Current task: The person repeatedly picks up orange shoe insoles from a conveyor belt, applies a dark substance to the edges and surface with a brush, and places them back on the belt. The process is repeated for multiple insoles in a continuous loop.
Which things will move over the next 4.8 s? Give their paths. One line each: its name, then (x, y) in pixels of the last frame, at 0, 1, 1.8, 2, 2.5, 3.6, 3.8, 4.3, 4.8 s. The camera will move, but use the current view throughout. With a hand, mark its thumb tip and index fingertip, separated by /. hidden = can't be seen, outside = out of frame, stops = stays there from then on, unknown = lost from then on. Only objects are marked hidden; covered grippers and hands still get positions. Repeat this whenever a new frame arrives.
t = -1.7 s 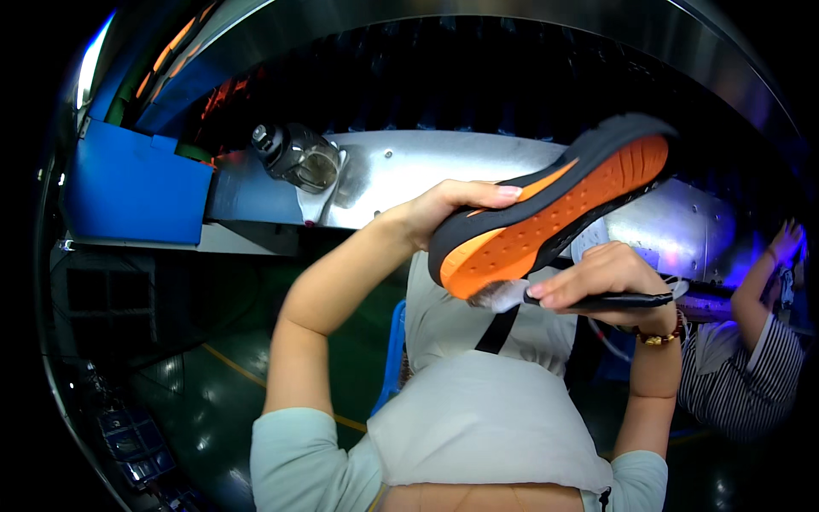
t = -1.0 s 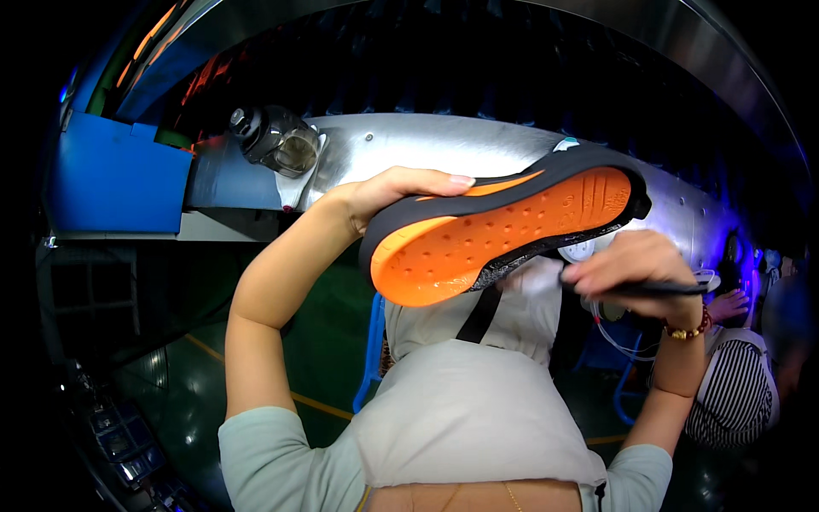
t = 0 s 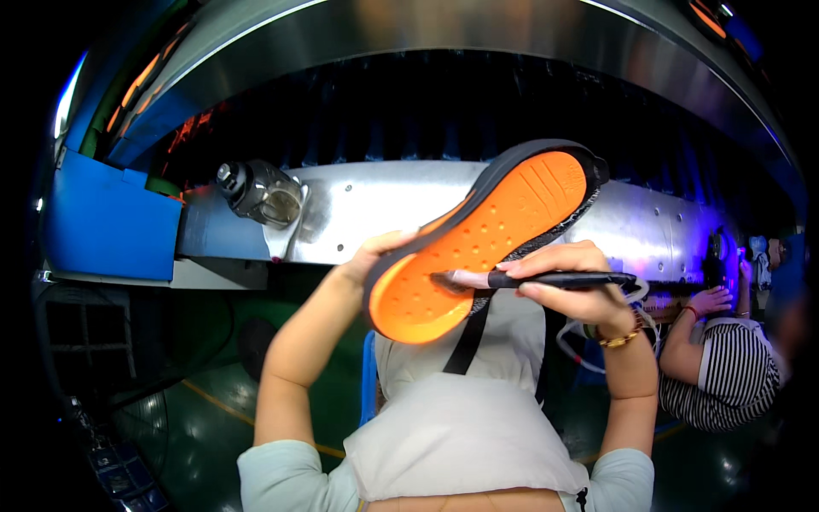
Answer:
orange and black shoe sole: (484, 241) (222, 37) (173, 38) (173, 38) (173, 38) hidden hidden hidden hidden
orange and black shoe sole: hidden outside outside (326, 60) (477, 226) (467, 230) (440, 215) (420, 179) (426, 149)
black-handled glue brush with tube: (531, 279) (576, 237) (577, 243) (586, 247) (521, 195) (532, 232) (533, 284) (537, 312) (561, 276)
left hand: (404, 230)/(440, 233) (169, 86)/(209, 39) (278, 42)/(288, 22) (266, 178)/(310, 127) (413, 200)/(482, 192) (382, 198)/(446, 174) (360, 190)/(429, 157) (325, 166)/(393, 127) (308, 123)/(400, 85)
right hand: (540, 285)/(528, 264) (593, 241)/(583, 229) (586, 250)/(585, 235) (591, 256)/(591, 238) (526, 197)/(524, 185) (512, 257)/(508, 240) (519, 290)/(518, 277) (528, 325)/(524, 312) (562, 295)/(562, 277)

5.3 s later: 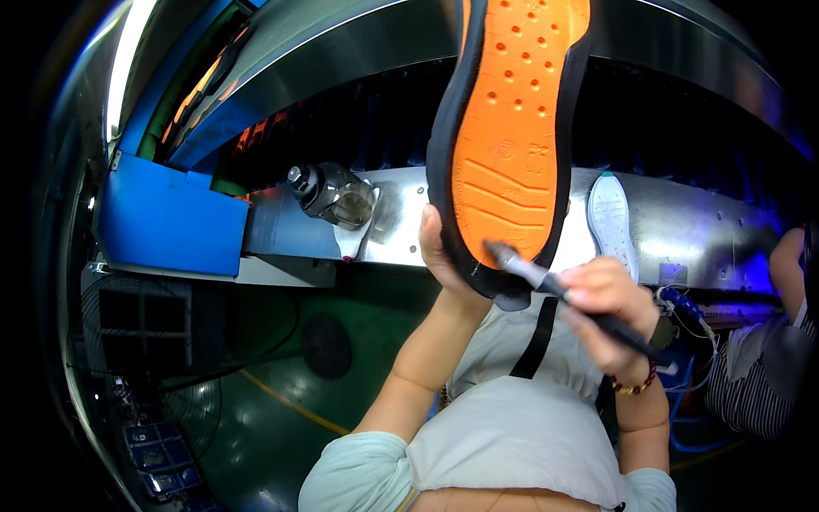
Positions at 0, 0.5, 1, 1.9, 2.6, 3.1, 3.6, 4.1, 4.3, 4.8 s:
orange and black shoe sole: (509, 134) (518, 140) (542, 149) (563, 264) (545, 241) (518, 232) (530, 222) (480, 184) (472, 185) (494, 167)
black-handled glue brush with tube: (569, 297) (583, 276) (583, 290) (619, 303) (598, 194) (591, 310) (610, 243) (625, 283) (616, 319) (619, 282)
left hand: (417, 207)/(480, 166) (423, 186)/(472, 160) (435, 171)/(478, 153) (501, 223)/(524, 242) (493, 191)/(567, 194) (456, 195)/(528, 184) (445, 193)/(517, 162) (388, 182)/(475, 113) (381, 180)/(474, 111) (391, 168)/(491, 114)
right hand: (566, 319)/(569, 309) (581, 299)/(579, 283) (570, 316)/(567, 304) (608, 320)/(597, 309) (591, 195)/(588, 182) (581, 310)/(574, 297) (595, 268)/(589, 252) (608, 295)/(608, 278) (605, 327)/(602, 313) (625, 297)/(622, 273)

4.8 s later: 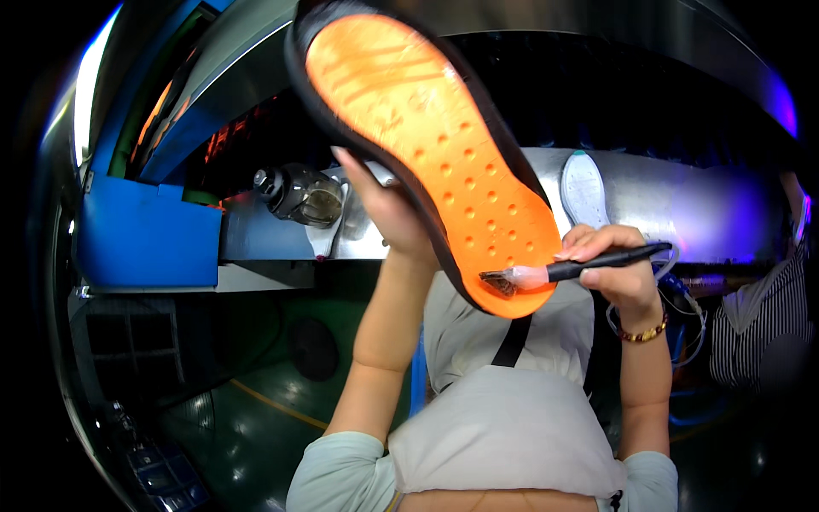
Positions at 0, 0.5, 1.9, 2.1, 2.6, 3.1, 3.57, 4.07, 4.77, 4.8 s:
orange and black shoe sole: (433, 160) (550, 200) (507, 262) (509, 251) (497, 243) (506, 207) (506, 215) (309, 81) outside outside
black-handled glue brush with tube: (573, 268) (571, 293) (638, 262) (622, 270) (624, 256) (570, 228) (539, 218) (637, 213) (630, 219) (630, 215)
left hand: (330, 174)/(426, 106) (492, 192)/(527, 206) (427, 247)/(452, 256) (428, 234)/(453, 245) (423, 237)/(458, 236) (444, 214)/(481, 210) (474, 216)/(513, 220) (251, 148)/(312, 94) outside outside
right hand: (581, 282)/(576, 258) (570, 310)/(560, 298) (633, 279)/(621, 265) (616, 294)/(605, 275) (620, 276)/(606, 254) (569, 225)/(562, 214) (525, 234)/(535, 200) (683, 210)/(640, 202) (634, 226)/(635, 210) (635, 224)/(634, 210)

